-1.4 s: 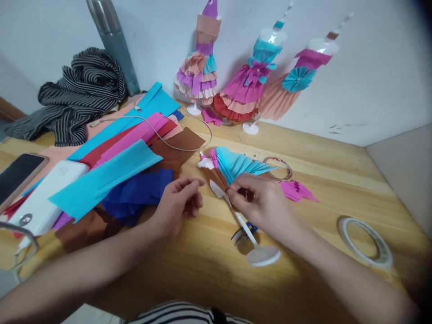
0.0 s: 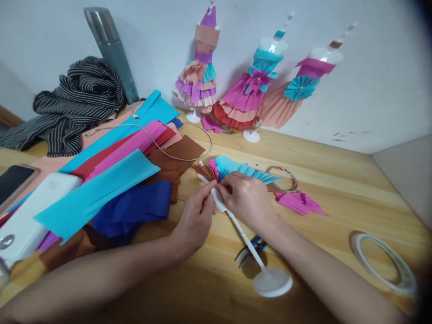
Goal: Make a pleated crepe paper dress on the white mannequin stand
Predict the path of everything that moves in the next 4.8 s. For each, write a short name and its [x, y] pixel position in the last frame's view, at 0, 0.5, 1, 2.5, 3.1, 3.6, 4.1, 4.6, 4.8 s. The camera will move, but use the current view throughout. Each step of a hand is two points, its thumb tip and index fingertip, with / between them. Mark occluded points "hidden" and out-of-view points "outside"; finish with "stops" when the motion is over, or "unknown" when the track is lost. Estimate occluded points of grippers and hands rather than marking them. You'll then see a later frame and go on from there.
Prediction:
right hand: [220, 183]/[223, 189] [224, 186]/[225, 192] [225, 186]/[225, 194] [222, 187]/[216, 187] [220, 189]/[222, 190] [222, 190]/[220, 197] [220, 195]/[222, 205] [219, 199]/[223, 208] [218, 201]/[225, 206]

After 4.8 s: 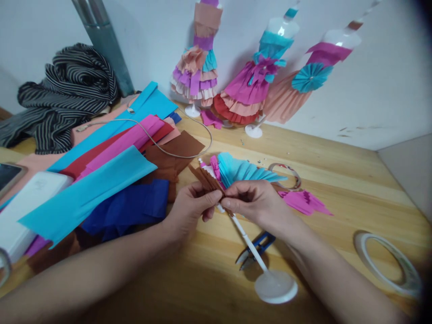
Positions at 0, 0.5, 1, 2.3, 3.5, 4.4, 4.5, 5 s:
left hand: [227, 192]/[221, 195] [226, 185]/[217, 195] [224, 186]/[218, 194] [212, 182]/[214, 199] [211, 183]/[215, 198] [215, 193]/[212, 204] [214, 193]/[212, 202] [210, 192]/[207, 197]
right hand: [218, 202]/[226, 207] [221, 191]/[223, 200] [219, 192]/[225, 201] [224, 188]/[228, 198] [226, 187]/[227, 195] [222, 188]/[223, 196] stops

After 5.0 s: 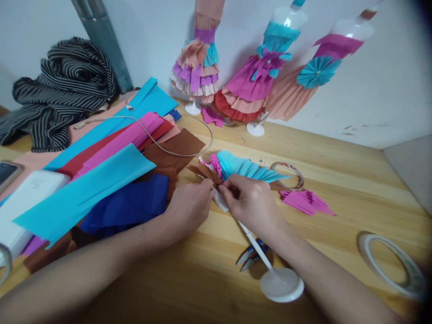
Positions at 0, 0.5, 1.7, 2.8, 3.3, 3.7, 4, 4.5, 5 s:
left hand: [210, 192]/[207, 197] [213, 187]/[216, 181] [215, 185]/[214, 183] [214, 188]/[214, 186] [217, 189]/[217, 187] stops
right hand: [223, 186]/[224, 194] [223, 188]/[223, 194] [225, 184]/[223, 193] [227, 185]/[225, 192] [225, 184]/[222, 191] [225, 184]/[217, 185] [224, 184]/[215, 184] [222, 185]/[212, 176] [229, 184]/[219, 187]

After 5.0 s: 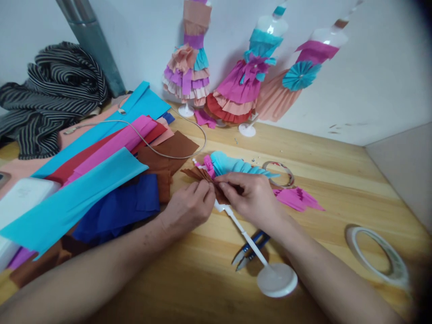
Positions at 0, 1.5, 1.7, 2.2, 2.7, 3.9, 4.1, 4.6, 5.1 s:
pleated brown crepe paper piece: [200, 176] [202, 177] [202, 178] [203, 174] [196, 193] [199, 177] [198, 176] [198, 186] [208, 190]
left hand: [210, 193]/[212, 187] [203, 193]/[211, 187] [203, 196]/[208, 199] [204, 199]/[209, 194] [221, 202]/[216, 207] [208, 199]/[216, 192] [206, 194]/[211, 193] [219, 195]/[211, 216] [226, 204]/[216, 221]
right hand: [222, 185]/[213, 188] [224, 190]/[215, 192] [214, 193]/[220, 192] [223, 183]/[225, 191] [218, 197]/[221, 208] [217, 187]/[217, 195] [217, 187]/[219, 197] [218, 203]/[219, 212] [220, 200]/[224, 200]

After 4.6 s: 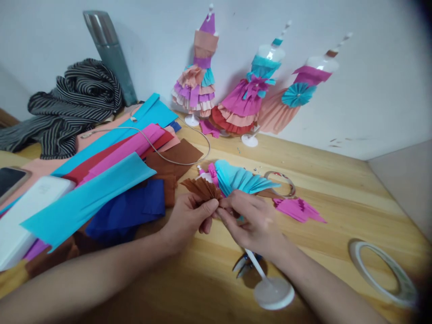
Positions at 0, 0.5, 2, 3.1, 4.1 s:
pleated brown crepe paper piece: [203, 190] [212, 195] [203, 206] [204, 193] [205, 193]
left hand: [222, 199]/[214, 220] [228, 209]/[219, 225] [230, 214]/[225, 219] [221, 197]/[218, 205] [223, 198]/[219, 206]
right hand: [221, 207]/[222, 216] [224, 204]/[227, 205] [225, 215]/[229, 216] [220, 209]/[234, 210] [223, 203]/[225, 203]

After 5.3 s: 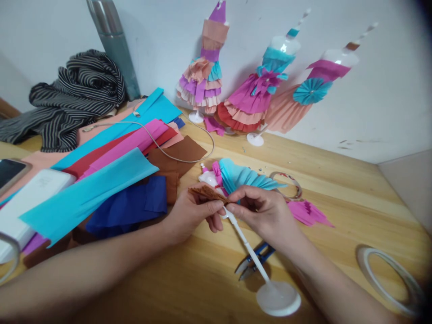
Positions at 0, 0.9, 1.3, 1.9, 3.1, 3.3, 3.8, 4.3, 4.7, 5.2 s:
pleated brown crepe paper piece: [208, 193] [214, 196] [215, 196] [214, 198] [207, 181] stops
left hand: [230, 201]/[222, 203] [212, 183]/[216, 195] [211, 184]/[216, 198] [210, 185]/[220, 194] [224, 186]/[216, 192] [222, 189]/[214, 188] [213, 187]/[209, 190] [207, 191]/[209, 190] [212, 199]/[215, 196] [214, 204]/[222, 199]
right hand: [223, 205]/[229, 208] [225, 206]/[228, 212] [226, 204]/[230, 210] [222, 208]/[227, 211] [225, 197]/[227, 202] [225, 192]/[224, 198] [223, 193]/[222, 198] [225, 192]/[223, 200] [225, 192]/[225, 200] [227, 192]/[223, 197]

